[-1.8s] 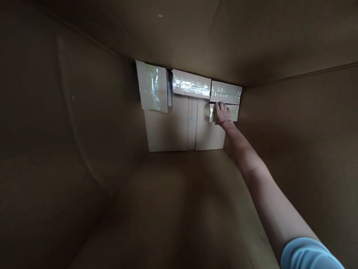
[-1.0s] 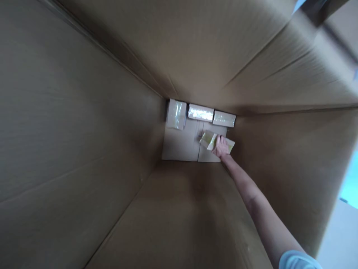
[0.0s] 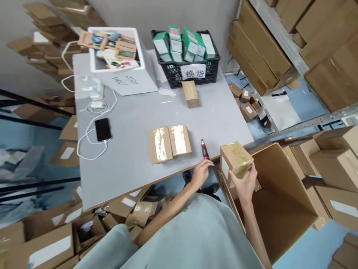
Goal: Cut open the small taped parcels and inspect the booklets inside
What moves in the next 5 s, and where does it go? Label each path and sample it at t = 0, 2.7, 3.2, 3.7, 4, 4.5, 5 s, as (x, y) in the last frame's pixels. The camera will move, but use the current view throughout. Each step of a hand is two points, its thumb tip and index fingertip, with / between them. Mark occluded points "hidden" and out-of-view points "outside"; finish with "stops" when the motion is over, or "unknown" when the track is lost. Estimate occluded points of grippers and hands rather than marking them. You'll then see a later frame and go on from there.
brown parcel with yellow tape: (236, 163) (174, 99) (174, 95) stops
brown parcel with yellow tape: (161, 145) (139, 108) (138, 103) (141, 103) stops
brown parcel with yellow tape: (180, 140) (159, 104) (157, 100) stops
right hand: (231, 170)/(253, 162) (175, 114)/(189, 108) (174, 106)/(186, 100) (183, 145)/(193, 137) (185, 156)/(188, 149) (185, 157)/(187, 150) (194, 111)/(196, 107)

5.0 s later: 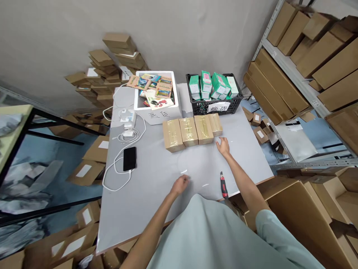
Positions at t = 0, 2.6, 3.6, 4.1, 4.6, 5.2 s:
small brown parcel with clear tape and white label: (216, 124) (192, 185) (191, 186) (191, 190) (191, 190) (191, 184)
left hand: (189, 181)/(189, 179) (186, 196)/(180, 186) (177, 194)/(183, 195) (178, 198)/(177, 189) (180, 202)/(180, 193) (178, 198)/(178, 189)
right hand: (217, 142)/(219, 138) (205, 188)/(206, 178) (207, 193)/(205, 187) (207, 187)/(207, 187) (208, 194)/(204, 189) (206, 185)/(205, 179)

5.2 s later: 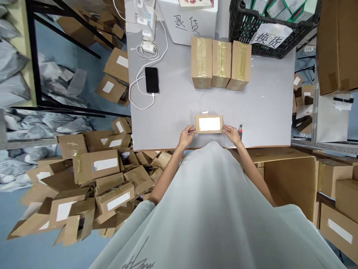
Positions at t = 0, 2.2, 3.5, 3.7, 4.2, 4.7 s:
small brown parcel with clear tape and white label: (209, 124) (208, 128) (208, 126) (208, 126) (217, 126) (218, 126)
right hand: (222, 130)/(222, 125) (223, 130)/(222, 127) (222, 127)/(222, 121) (219, 130)/(219, 123) (229, 130)/(230, 123) unknown

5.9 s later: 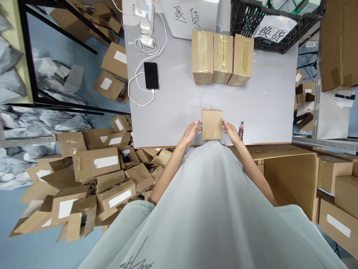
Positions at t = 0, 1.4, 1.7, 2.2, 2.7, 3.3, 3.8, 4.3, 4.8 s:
small brown parcel with clear tape and white label: (212, 125) (211, 122) (210, 122) (217, 130) (221, 133) (208, 128) stops
left hand: (197, 120)/(201, 121) (200, 122)/(199, 120) (197, 119)/(198, 122) (199, 122)/(202, 125) (210, 123)/(210, 129) (196, 133)/(196, 129) stops
right hand: (225, 119)/(219, 122) (222, 120)/(220, 119) (217, 120)/(219, 117) (222, 131)/(225, 120) (233, 136)/(236, 133) (219, 131)/(218, 126) stops

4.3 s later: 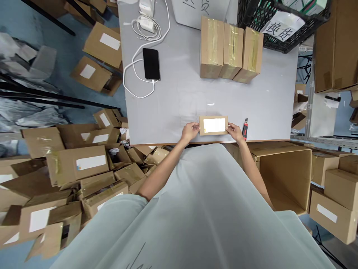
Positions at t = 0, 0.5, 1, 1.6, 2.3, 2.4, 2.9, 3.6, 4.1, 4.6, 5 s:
small brown parcel with clear tape and white label: (214, 125) (214, 125) (213, 125) (214, 126) (214, 131) (212, 128) (208, 126) (208, 125) (205, 123) stops
brown parcel with yellow tape: (251, 54) (251, 54) (251, 54) (251, 54) (251, 54) (251, 54) (251, 54) (251, 54) (251, 54) (251, 54) (264, 53)
brown parcel with yellow tape: (212, 47) (212, 47) (212, 47) (212, 47) (212, 47) (212, 47) (212, 47) (212, 47) (212, 47) (212, 47) (223, 50)
brown parcel with yellow tape: (232, 50) (232, 50) (232, 50) (232, 50) (232, 50) (232, 50) (232, 50) (232, 50) (232, 50) (232, 50) (244, 52)
left hand: (199, 129)/(200, 127) (200, 128)/(200, 126) (200, 128)/(199, 125) (199, 128)/(201, 121) (198, 128)/(200, 122) (196, 128)/(198, 120) (191, 128)/(194, 124) (196, 123)/(195, 119) (193, 108)/(191, 106) (195, 64)/(188, 60) (212, 65)/(208, 62)
right hand: (223, 127)/(224, 123) (224, 129)/(224, 125) (223, 128)/(224, 124) (224, 128)/(224, 124) (223, 137)/(225, 133) (222, 135)/(224, 130) (221, 134)/(220, 132) (223, 125)/(221, 127) (229, 117)/(227, 118) (246, 79)/(249, 84) (258, 78)/(258, 83)

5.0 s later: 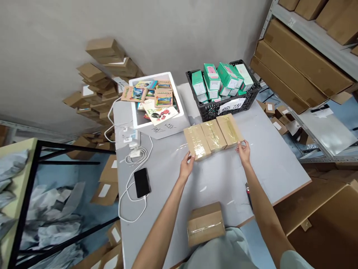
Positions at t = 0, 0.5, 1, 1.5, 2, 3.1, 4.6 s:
small brown parcel with clear tape and white label: (205, 224) (205, 224) (210, 224) (215, 218) (220, 209) (217, 209) (220, 207)
brown parcel with yellow tape: (229, 130) (241, 123) stops
brown parcel with yellow tape: (197, 143) (212, 133) stops
brown parcel with yellow tape: (214, 136) (227, 127) stops
red and black utility knife: (249, 194) (249, 194) (253, 194) (242, 203) (221, 217) (220, 212) hidden
left hand: (194, 154)/(191, 150) (208, 153)/(204, 150) (198, 218)/(187, 199) (212, 237)/(198, 201) (223, 227)/(210, 197) (221, 224)/(210, 197) (211, 216)/(210, 203)
right hand: (238, 141)/(242, 139) (249, 163)/(255, 159) (250, 194)/(255, 193) (241, 200)/(242, 200) (220, 220)/(224, 211) (223, 211)/(225, 205) unknown

